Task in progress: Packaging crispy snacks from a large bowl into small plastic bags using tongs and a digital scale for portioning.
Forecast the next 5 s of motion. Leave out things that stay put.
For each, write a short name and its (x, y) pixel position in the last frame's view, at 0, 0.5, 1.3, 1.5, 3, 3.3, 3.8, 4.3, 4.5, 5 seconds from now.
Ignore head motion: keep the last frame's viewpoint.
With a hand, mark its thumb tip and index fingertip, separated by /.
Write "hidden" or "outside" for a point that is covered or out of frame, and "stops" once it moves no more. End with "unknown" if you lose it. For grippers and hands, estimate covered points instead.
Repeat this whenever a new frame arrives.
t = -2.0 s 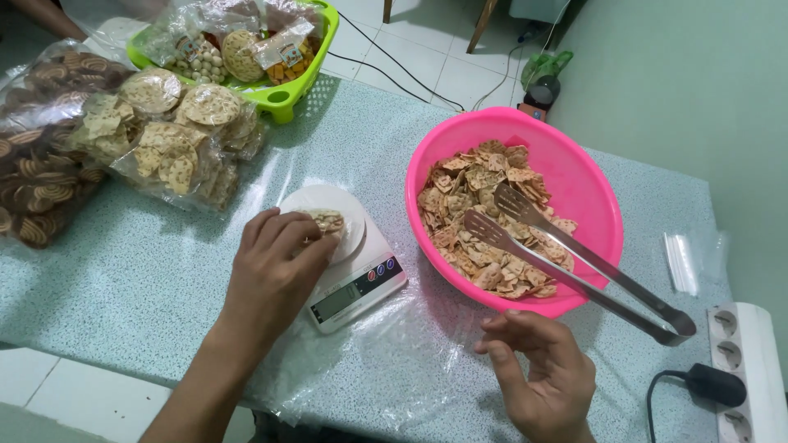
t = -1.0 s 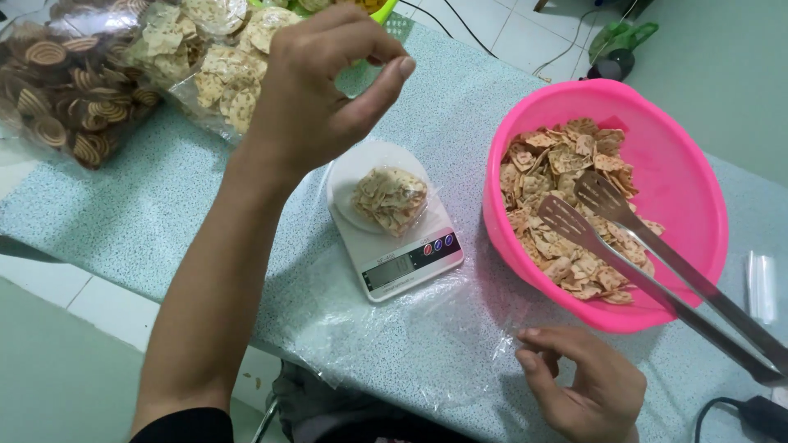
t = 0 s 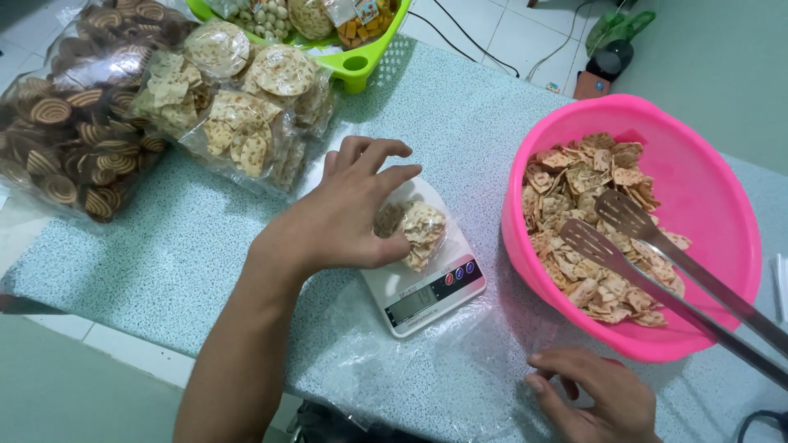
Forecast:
small filled bag of chips: (410, 231) (414, 238) (202, 201) stops
small clear plastic bag: hidden hidden hidden hidden (478, 346) (505, 323) (518, 224) (529, 214) (550, 219) (546, 271)
left hand: (407, 244)/(420, 171) (401, 271)/(413, 218) (202, 257)/(118, 223) (206, 268)/(175, 216) (470, 198)/(461, 203) (472, 381)/(523, 284) (503, 238)/(490, 226) (458, 171)/(439, 143) (517, 237)/(481, 245) (569, 348)/(572, 305)
right hand: (529, 372)/(535, 361) (525, 370)/(531, 357) (520, 388)/(523, 373) (521, 388)/(524, 372) (512, 390)/(504, 376) (544, 366)/(539, 352) (546, 321)/(563, 258) (616, 322)/(652, 296) (650, 298)/(689, 292) (558, 318)/(610, 313)

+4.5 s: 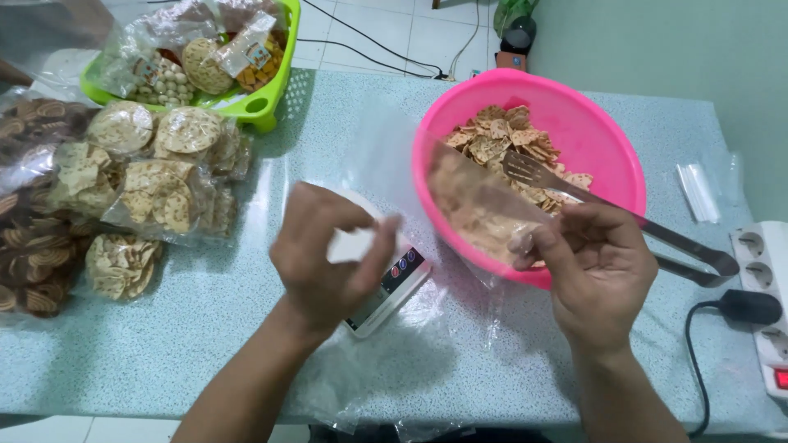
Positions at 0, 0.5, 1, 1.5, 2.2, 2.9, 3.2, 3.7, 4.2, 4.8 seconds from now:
small clear plastic bag: (443, 191) (448, 236) (444, 197) (449, 205) (462, 233) (461, 244) (445, 234) (458, 252) (446, 242) (447, 259)
left hand: (395, 214)/(369, 229) (478, 293)/(468, 257) (449, 271)/(427, 273) (457, 275)/(465, 284) (447, 279)/(418, 289) (468, 296)/(440, 289) (455, 278)/(428, 285) (473, 300)/(426, 294) (440, 251)/(420, 242) (460, 307)/(452, 290)
right hand: (537, 231)/(564, 215) (471, 272)/(503, 254) (469, 271)/(501, 256) (484, 276)/(483, 265) (484, 286)/(509, 279) (453, 301)/(487, 278) (483, 282)/(494, 272) (461, 293)/(474, 278) (465, 279)/(487, 276) (484, 283)/(481, 269)

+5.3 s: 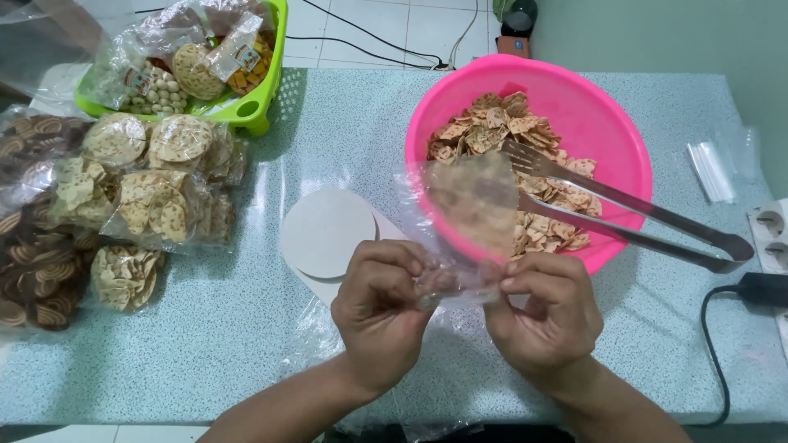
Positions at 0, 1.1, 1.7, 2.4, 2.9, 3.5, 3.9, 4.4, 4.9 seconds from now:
small clear plastic bag: (461, 228) (439, 262) (337, 181) (348, 183) (338, 168) (337, 170) stops
metal tongs: (614, 212) (614, 212) (614, 212) (627, 198) (655, 185) (658, 182) (690, 166) (616, 186) (610, 190)
left hand: (448, 287)/(418, 295) (447, 320)/(403, 192) (346, 194)/(314, 182) (360, 187)/(330, 163) (334, 181)/(309, 180) (337, 177)/(319, 179) (337, 177)/(319, 179) (338, 178)/(313, 190) (339, 178)/(315, 187)
right hand: (485, 269)/(511, 282) (490, 288)/(509, 285) (668, 212)/(751, 171) (598, 210)/(643, 170) (625, 191)/(678, 160) (634, 188)/(687, 166) (694, 184)/(732, 198) (586, 194)/(635, 166) (591, 199)/(638, 168)

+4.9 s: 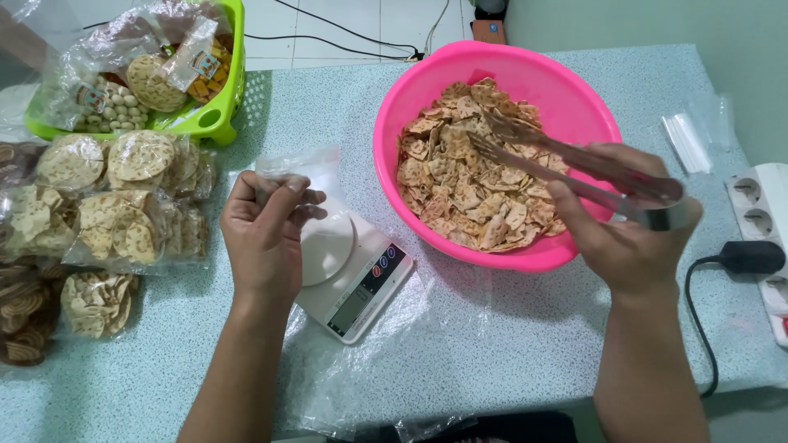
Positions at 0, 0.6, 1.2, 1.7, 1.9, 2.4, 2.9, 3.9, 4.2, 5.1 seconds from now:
small clear plastic bag: (299, 182) (297, 184) (297, 183) (302, 185) (306, 187) (304, 187) (303, 184) (362, 224) (362, 232) (347, 236)
metal tongs: (579, 172) (570, 190) (559, 195) (634, 182) (629, 177) (602, 186) (631, 151) (594, 181) (570, 205) (565, 250)
large round chip: hidden hidden hidden (475, 151) (475, 151) (475, 151) (475, 151) (394, 179) (361, 216) (340, 235)
left hand: (302, 184)/(278, 195) (299, 186)/(273, 201) (298, 185)/(275, 201) (294, 183)/(280, 193) (291, 184)/(282, 192) (290, 185)/(279, 191) (284, 182)/(281, 191) (360, 227)/(342, 212) (358, 230)/(353, 216) (362, 235)/(342, 225)
right hand: (561, 183)/(604, 148) (544, 202)/(565, 165) (539, 213)/(565, 179) (617, 182)/(671, 161) (610, 188)/(682, 159) (575, 196)/(617, 162) (632, 155)/(667, 139) (674, 198)/(674, 162) (610, 222)/(620, 183) (595, 284)/(613, 229)

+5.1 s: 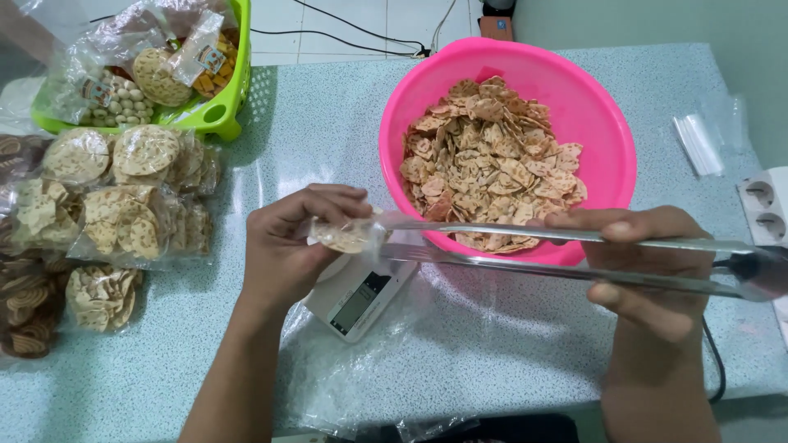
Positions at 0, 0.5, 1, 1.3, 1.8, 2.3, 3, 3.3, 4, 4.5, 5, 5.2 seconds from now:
small clear plastic bag: (351, 236) (303, 181) (301, 160) (319, 176) (356, 213) (372, 228) (369, 229) (353, 225) (367, 231) (361, 224) (376, 241) (362, 222)
metal tongs: (573, 255) (634, 165) (607, 185) (626, 161) (609, 183) (579, 209) (569, 221) (576, 220) (568, 231) (606, 184) (571, 249) (597, 208)
large round chip: (343, 235) (292, 185) (291, 172) (313, 180) (351, 228) hidden hidden hidden hidden hidden hidden hidden
small flat chip: hidden hidden hidden hidden (422, 190) (379, 216) (368, 218) (359, 215) hidden hidden hidden hidden
left hand: (366, 236)/(346, 226) (308, 193)/(282, 184) (278, 178)/(272, 168) (321, 194)/(304, 162) (345, 225)/(329, 188) (368, 241)/(357, 210) (385, 248)/(370, 199) (377, 243)/(362, 200) (373, 234)/(366, 200) (349, 214)/(338, 208) (386, 261)/(384, 216) (375, 247)/(367, 202)
right hand: (603, 290)/(623, 235) (680, 172)/(720, 164) (593, 191)/(624, 166) (670, 165)/(681, 151) (698, 198)/(677, 165) (633, 220)/(628, 186) (610, 240)/(623, 202) (611, 235)/(624, 200) (588, 248)/(607, 212) (670, 222)/(726, 191) (581, 271)/(598, 222) (670, 234)/(688, 192)

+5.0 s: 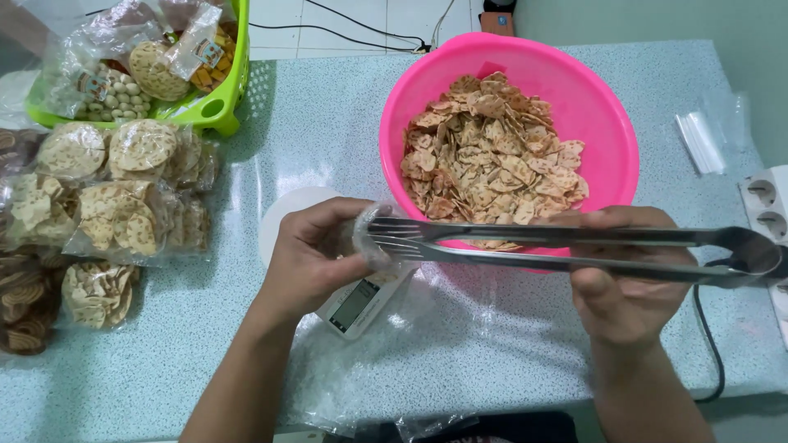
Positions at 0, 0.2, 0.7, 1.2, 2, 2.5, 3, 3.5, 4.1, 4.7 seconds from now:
small clear plastic bag: (376, 239) (361, 219) (326, 202) (366, 217) (382, 252) (387, 249) (339, 213) (323, 199) stops
metal tongs: (573, 247) (599, 206) (571, 196) (614, 166) (564, 235) (580, 230) (657, 165) (580, 201) (584, 184) (637, 219)
left hand: (385, 258)/(384, 213) (374, 244)/(366, 199) (340, 206)/(318, 184) (366, 212)/(375, 191) (392, 255)/(399, 216) (406, 287)/(406, 231) (332, 199)/(338, 186) (314, 185)/(325, 166) (314, 186)/(330, 179) (310, 186)/(326, 177)
right hand: (582, 269)/(600, 219) (673, 232)/(692, 190) (549, 205)/(586, 171) (689, 189)/(684, 157) (573, 250)/(579, 208) (587, 252)/(599, 201) (666, 172)/(724, 155) (565, 208)/(595, 175) (557, 198)/(586, 164) (605, 235)/(659, 211)

